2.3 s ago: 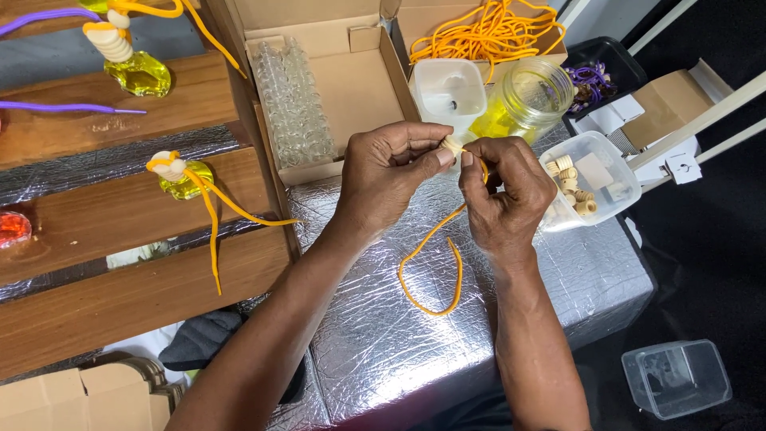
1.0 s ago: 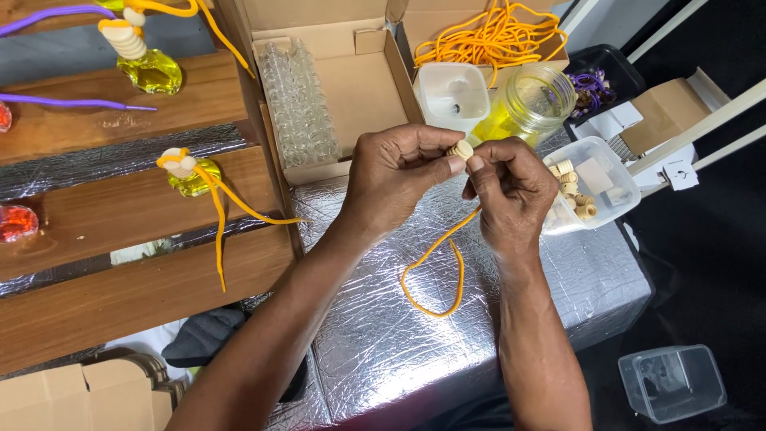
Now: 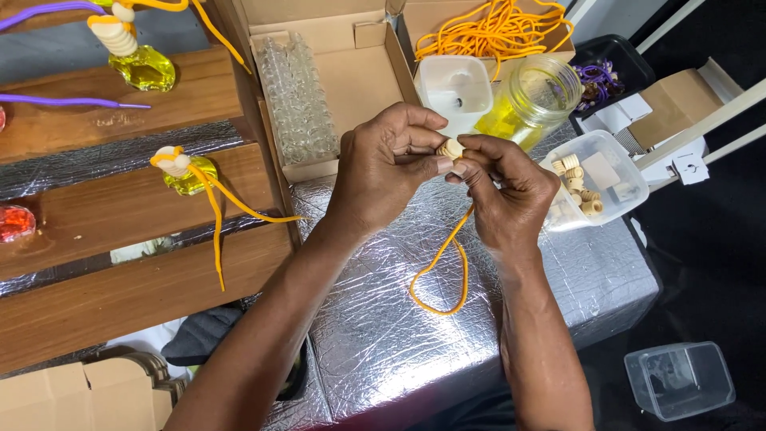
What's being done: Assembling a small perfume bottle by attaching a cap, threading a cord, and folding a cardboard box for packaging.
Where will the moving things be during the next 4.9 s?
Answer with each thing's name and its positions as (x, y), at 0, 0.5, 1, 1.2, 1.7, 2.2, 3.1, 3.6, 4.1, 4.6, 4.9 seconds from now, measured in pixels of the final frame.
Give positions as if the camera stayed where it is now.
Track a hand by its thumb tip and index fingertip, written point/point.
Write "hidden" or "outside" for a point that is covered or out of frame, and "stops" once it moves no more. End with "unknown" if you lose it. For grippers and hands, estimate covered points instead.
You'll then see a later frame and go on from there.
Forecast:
orange cord: (415, 287) (415, 288) (414, 285) (414, 284) (422, 276) (459, 224) (458, 184) (452, 160) (456, 154) (450, 152) (432, 156)
left hand: (450, 161)/(447, 123) (445, 154)/(450, 138) (435, 146)/(444, 140) (439, 143)/(446, 142) (431, 126)/(435, 134) (408, 107)/(416, 112) (464, 154)/(450, 123) (438, 125)/(441, 118) (444, 133)/(441, 122) (450, 125)/(437, 109) (444, 119)/(433, 106)
right hand: (451, 156)/(460, 140) (444, 159)/(452, 139) (445, 160)/(451, 142) (446, 162)/(452, 143) (465, 159)/(467, 159) (462, 158)/(461, 146) (461, 177)/(458, 147) (491, 148)/(498, 128) (405, 194)/(406, 191) (434, 168)/(425, 161) (420, 182)/(408, 165)

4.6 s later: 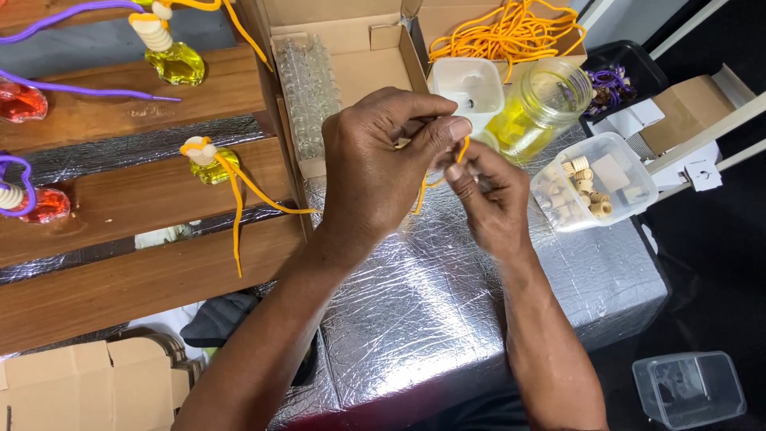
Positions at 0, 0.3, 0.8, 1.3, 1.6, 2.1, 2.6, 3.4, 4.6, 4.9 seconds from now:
ribbed wooden bottle cap: hidden hidden hidden hidden hidden (456, 162) (465, 152) (444, 169) (457, 171) (452, 178)
orange cord: (462, 148) (444, 153) (437, 152) (437, 162) (431, 214) (436, 187) (440, 157) (450, 204) (469, 214) (462, 214)
small yellow perfume bottle: (418, 179) (418, 179) (418, 179) (418, 179) (416, 177) (414, 176) (406, 151) (423, 176) (436, 178) (435, 182)
left hand: (463, 122)/(451, 107) (457, 116)/(447, 103) (448, 108)/(436, 98) (441, 112)/(438, 106) (477, 174)/(450, 127) (403, 187)/(400, 170) (410, 161)/(408, 149) (427, 184)/(431, 165) (445, 178)/(452, 167) (444, 188)/(449, 176)
right hand: (446, 165)/(437, 158) (432, 178)/(420, 162) (415, 194)/(405, 170) (424, 206)/(418, 221) (448, 192)/(442, 139) (446, 174)/(444, 148) (461, 159)/(464, 138) (434, 173)/(427, 157) (454, 170)/(455, 166) (449, 166)/(465, 178)

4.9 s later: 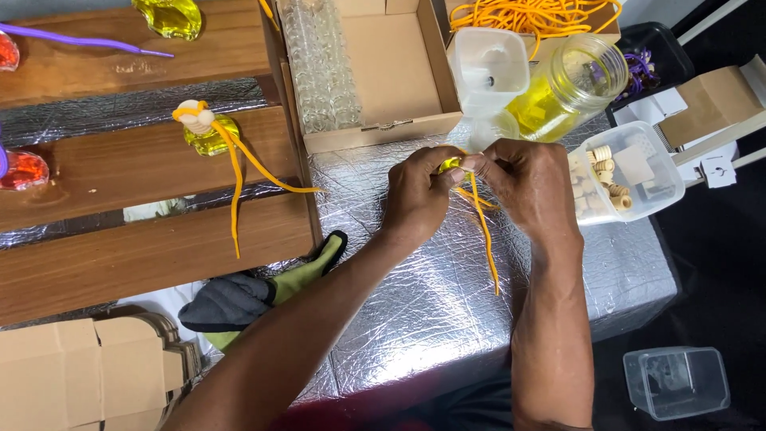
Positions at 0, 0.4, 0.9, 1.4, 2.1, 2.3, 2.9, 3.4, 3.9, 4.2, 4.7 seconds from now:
ribbed wooden bottle cap: (469, 162) (476, 153) (462, 143) (468, 151) (471, 157) (473, 160) hidden hidden (474, 151) (443, 144) hidden
orange cord: (478, 201) (475, 202) (483, 190) (503, 159) (505, 160) (498, 159) (506, 168) (507, 240) (493, 166) (483, 153) (509, 144)
small yellow perfume bottle: (450, 165) (451, 160) (450, 158) (455, 164) (454, 165) (454, 168) (455, 165) (457, 166) (453, 158) (431, 156) (429, 154)
left hand: (459, 171)/(466, 159) (455, 164)/(462, 147) (445, 157)/(458, 131) (445, 158)/(463, 141) (454, 163)/(461, 137) (456, 164)/(464, 141) (459, 167)/(462, 133) (463, 166)/(463, 127) (453, 164)/(462, 135) (435, 161)/(436, 142) (402, 173)/(419, 160)
right hand: (468, 149)/(482, 163) (447, 180)/(459, 115) (476, 159)/(475, 117) (465, 158)/(470, 125) (471, 160)/(472, 142) (475, 159)/(478, 158) (472, 151)/(486, 167) (477, 141)/(485, 163) (461, 159)/(487, 160) (503, 145)/(514, 154) (574, 114)/(574, 157)

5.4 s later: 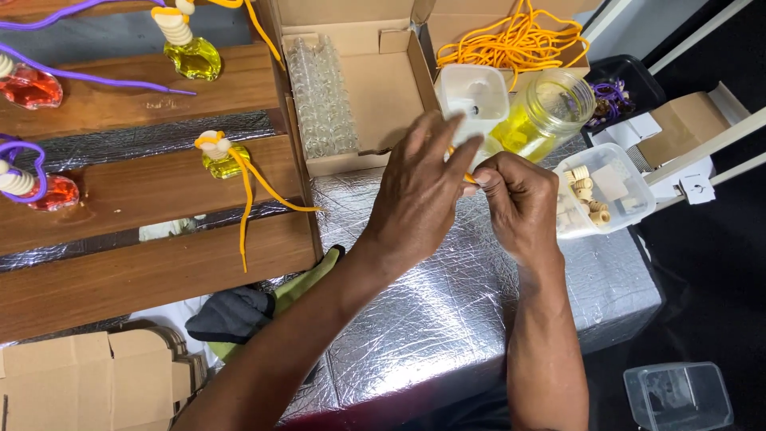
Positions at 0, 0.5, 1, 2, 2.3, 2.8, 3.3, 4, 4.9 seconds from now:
orange cord: (468, 178) (476, 147) (464, 155) (478, 164) (485, 154) (478, 167) (486, 165) (487, 169) (488, 172)
left hand: (461, 184)/(474, 141) (458, 150)/(467, 149) (449, 137)/(457, 132) (469, 157)/(484, 157) (443, 160)/(468, 151) (473, 174)/(481, 160) (470, 172)/(479, 176) (475, 177)/(475, 184) (473, 182)/(475, 189)
right hand: (476, 164)/(475, 187) (502, 152)/(502, 145) (481, 157)/(482, 158) (491, 153)/(498, 144) (532, 143)/(532, 149) (486, 156)/(484, 157) (590, 184)/(581, 183) (577, 204)/(555, 202) (605, 181)/(602, 166)

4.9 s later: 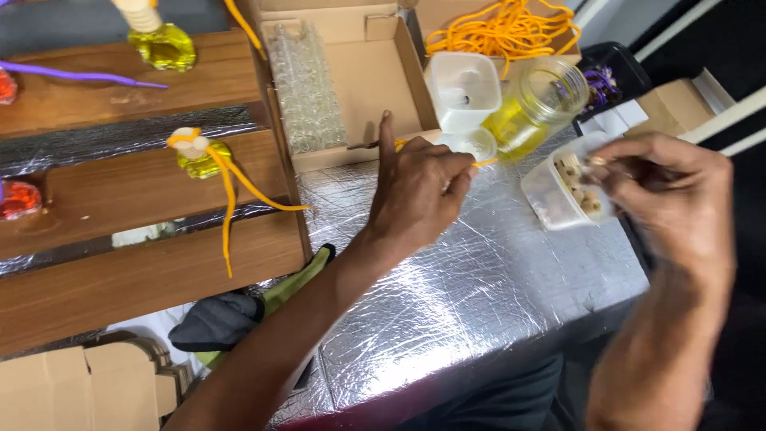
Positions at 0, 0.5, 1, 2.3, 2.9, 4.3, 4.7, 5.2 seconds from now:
orange cord: (481, 164) (475, 155) (475, 160) (475, 162) (475, 163) (460, 175) (478, 167) (474, 167)
small wooden bead: (596, 160) (496, 150) (499, 151) (487, 163) (499, 160) (490, 170) (497, 164) (485, 170)
left hand: (466, 175)/(468, 181) (469, 166)/(473, 158) (464, 165)/(468, 163) (461, 169)/(465, 169) (458, 173)/(466, 169) (467, 178)/(477, 169) (466, 166)/(469, 171) (457, 161)/(464, 169)
right hand: (598, 171)/(595, 155) (483, 153)/(499, 145) (490, 154)/(503, 145) (475, 165)/(492, 158) (490, 162)/(504, 152) (483, 175)/(496, 166) (487, 168)/(500, 158) (476, 174)/(489, 164)

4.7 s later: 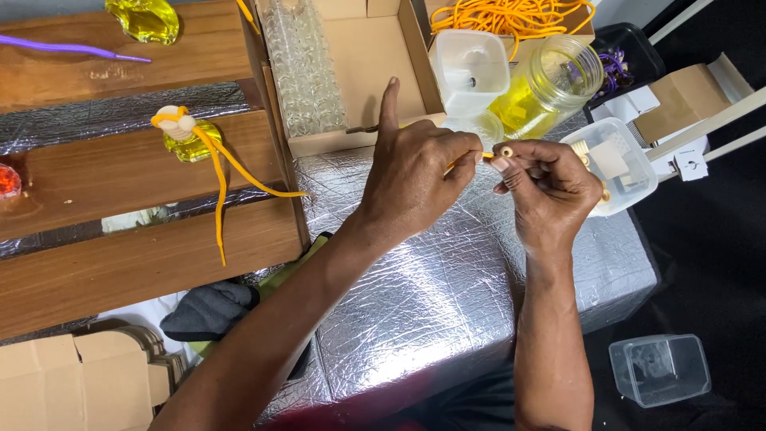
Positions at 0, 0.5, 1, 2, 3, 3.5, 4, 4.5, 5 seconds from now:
orange cord: (486, 154) (482, 154) (486, 157) (486, 158) (449, 173) (478, 161) (512, 148) (551, 152) (566, 165)
small wooden bead: (506, 152) (493, 158) (491, 158) (492, 158) (490, 160) (500, 164) (465, 145) (454, 146) (452, 158)
left hand: (474, 154)/(477, 159) (464, 148)/(471, 157) (470, 150)/(476, 156) (468, 153)/(463, 173) (488, 158)/(484, 158) (487, 154)/(506, 154) (464, 147)/(468, 145) (443, 151)/(450, 154) (441, 165)/(449, 158)
right hand: (495, 156)/(510, 145) (484, 163)/(498, 152) (482, 163)/(497, 154) (485, 163)/(499, 154) (499, 160)/(500, 152) (516, 157)/(517, 163) (577, 153)/(577, 161) (674, 159)/(663, 167) (704, 177)/(693, 183)

